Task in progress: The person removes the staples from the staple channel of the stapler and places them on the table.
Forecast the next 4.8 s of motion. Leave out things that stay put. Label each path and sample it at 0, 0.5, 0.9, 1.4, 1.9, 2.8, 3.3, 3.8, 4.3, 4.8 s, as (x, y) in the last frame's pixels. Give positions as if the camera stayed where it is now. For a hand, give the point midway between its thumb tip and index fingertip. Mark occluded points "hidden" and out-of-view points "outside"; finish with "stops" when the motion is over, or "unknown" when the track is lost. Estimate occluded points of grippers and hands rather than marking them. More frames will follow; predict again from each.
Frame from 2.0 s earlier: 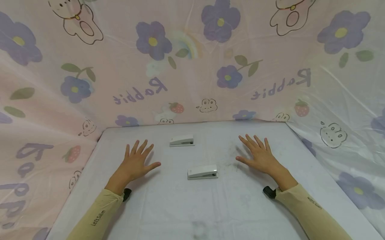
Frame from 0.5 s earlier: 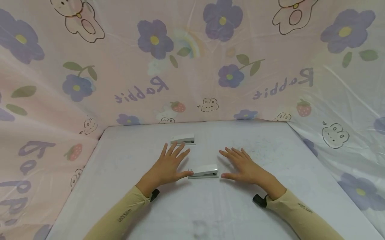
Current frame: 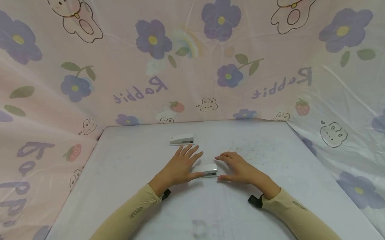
white stapler: (205, 171) (208, 170) (210, 169) (211, 170) (211, 170) (201, 171) (199, 171) (196, 171) (196, 171) (201, 172)
left hand: (205, 164) (213, 168) (213, 171) (212, 172) (212, 172) (196, 165) (188, 165) (179, 167) (179, 169) (199, 169)

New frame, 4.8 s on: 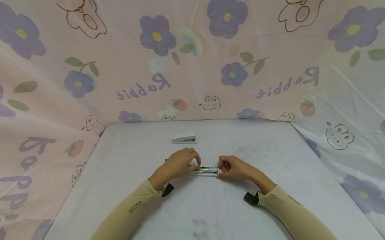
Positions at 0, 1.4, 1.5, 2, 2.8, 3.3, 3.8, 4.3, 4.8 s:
white stapler: (203, 171) (209, 172) (209, 172) (210, 172) (209, 173) (212, 173) (208, 172) (204, 171) (201, 170)
silver strip of staples: (213, 168) (213, 168) (213, 168) (213, 168) (213, 168) (215, 169) (210, 166) (202, 172) (200, 182)
left hand: (201, 168) (210, 171) (210, 171) (211, 171) (212, 169) (214, 169) (209, 167) (201, 173) (199, 182)

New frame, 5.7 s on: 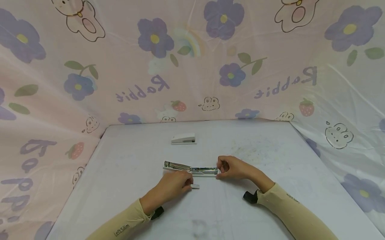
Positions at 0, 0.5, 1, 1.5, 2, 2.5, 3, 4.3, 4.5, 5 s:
left hand: (193, 189) (192, 184) (188, 154) (191, 136) (193, 136) (195, 137) (193, 138) (181, 126) (178, 126) (172, 125)
right hand: (221, 176) (221, 171) (212, 153) (204, 143) (198, 141) stops

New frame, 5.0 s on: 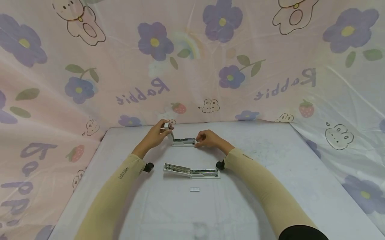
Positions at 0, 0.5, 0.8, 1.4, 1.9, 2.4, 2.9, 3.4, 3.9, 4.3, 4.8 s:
white stapler: (180, 141) (178, 141) (178, 141) (178, 141) (183, 141) (187, 142) stops
left hand: (172, 127) (164, 130) (162, 131) (165, 135) (180, 139) (186, 141) stops

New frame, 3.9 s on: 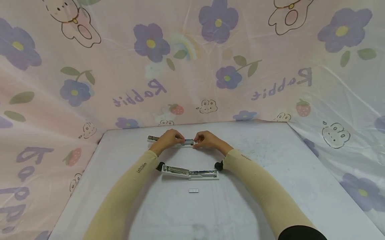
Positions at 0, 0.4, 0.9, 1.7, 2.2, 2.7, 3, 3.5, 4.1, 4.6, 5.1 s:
silver strip of staples: (189, 141) (189, 141) (189, 141) (189, 140) (190, 141) (189, 140) (189, 139) (185, 141) (180, 145) (180, 150) (179, 154)
left hand: (185, 142) (185, 142) (186, 142) (188, 140) (189, 140) (187, 139) (187, 139) (183, 140) (179, 145) (179, 150) (178, 153)

